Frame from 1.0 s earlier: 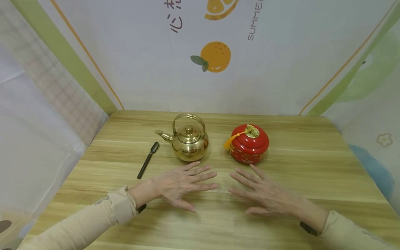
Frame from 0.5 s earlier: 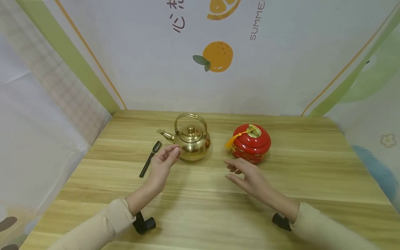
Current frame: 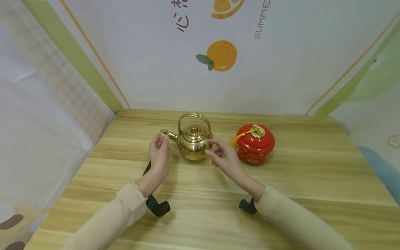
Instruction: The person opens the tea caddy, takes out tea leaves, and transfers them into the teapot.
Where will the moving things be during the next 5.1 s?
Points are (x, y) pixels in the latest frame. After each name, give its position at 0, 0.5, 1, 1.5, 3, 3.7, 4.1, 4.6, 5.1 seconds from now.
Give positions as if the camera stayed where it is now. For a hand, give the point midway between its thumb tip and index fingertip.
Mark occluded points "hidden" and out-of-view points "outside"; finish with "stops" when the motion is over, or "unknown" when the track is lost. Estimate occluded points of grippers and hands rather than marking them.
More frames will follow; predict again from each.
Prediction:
gold teapot lid: (194, 133) (194, 133) (193, 132) (193, 132) (194, 143) (205, 171) (206, 174) stops
left hand: (160, 136) (166, 131) stops
right hand: (204, 147) (192, 133) (191, 128) (192, 127) (194, 140) (204, 170) (204, 173) stops

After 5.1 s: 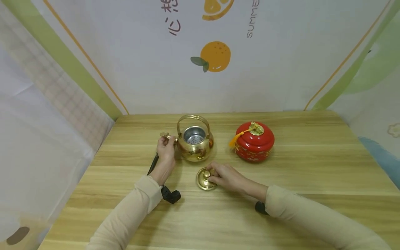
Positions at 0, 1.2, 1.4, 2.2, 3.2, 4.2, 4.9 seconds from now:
left hand: (167, 136) (180, 148) (198, 146) (226, 135) (239, 137) stops
right hand: (204, 177) (239, 162) (247, 157) (263, 138) (257, 130) stops

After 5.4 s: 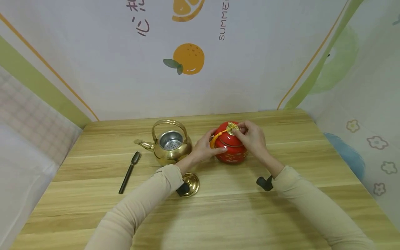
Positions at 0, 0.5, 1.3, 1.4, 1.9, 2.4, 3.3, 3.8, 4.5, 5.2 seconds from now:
red caddy lid with tassel: (231, 133) (236, 130) (253, 126) (255, 126) (266, 127) (275, 135) (274, 150) (275, 153) (277, 157) (278, 158)
right hand: (233, 129) (238, 126) (256, 123) (258, 122) (270, 124) (278, 133) (278, 147) (278, 150) (281, 154) (280, 154)

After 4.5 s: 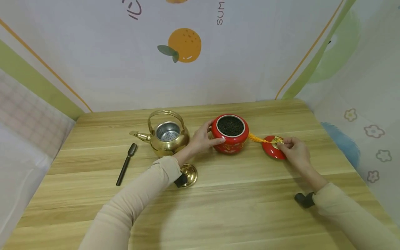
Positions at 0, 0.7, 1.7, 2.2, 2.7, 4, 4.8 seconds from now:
dark tea scoop: (126, 164) (126, 164) (126, 164) (126, 164) (127, 164) (109, 153) (141, 127)
left hand: (218, 129) (218, 129) (168, 151) (123, 161) (120, 169) (97, 161) (117, 134)
right hand: (279, 144) (278, 145) (248, 128) (238, 128) stops

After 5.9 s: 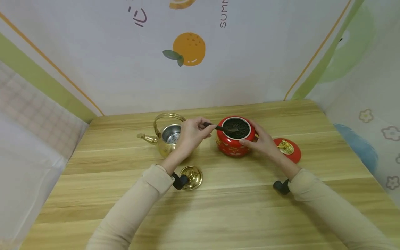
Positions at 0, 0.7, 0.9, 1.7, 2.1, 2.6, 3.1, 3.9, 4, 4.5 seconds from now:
left hand: (212, 126) (217, 125) (219, 126) (218, 125) (221, 125) (220, 128) stops

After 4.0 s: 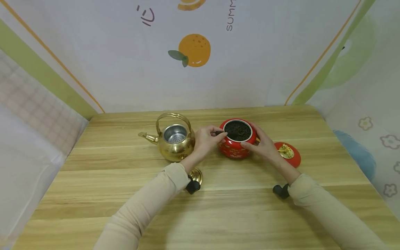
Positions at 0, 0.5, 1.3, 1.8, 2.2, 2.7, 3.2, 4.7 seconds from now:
dark tea scoop: (224, 133) (224, 133) (224, 133) (223, 134) (221, 133) (214, 132) (206, 132) (151, 141)
left hand: (223, 133) (222, 133) (222, 133) (221, 134) (217, 133) (211, 132) (198, 133) (137, 144)
right hand: (243, 132) (243, 133) (243, 133) (243, 133) (243, 133) (243, 133) (246, 132) (185, 135)

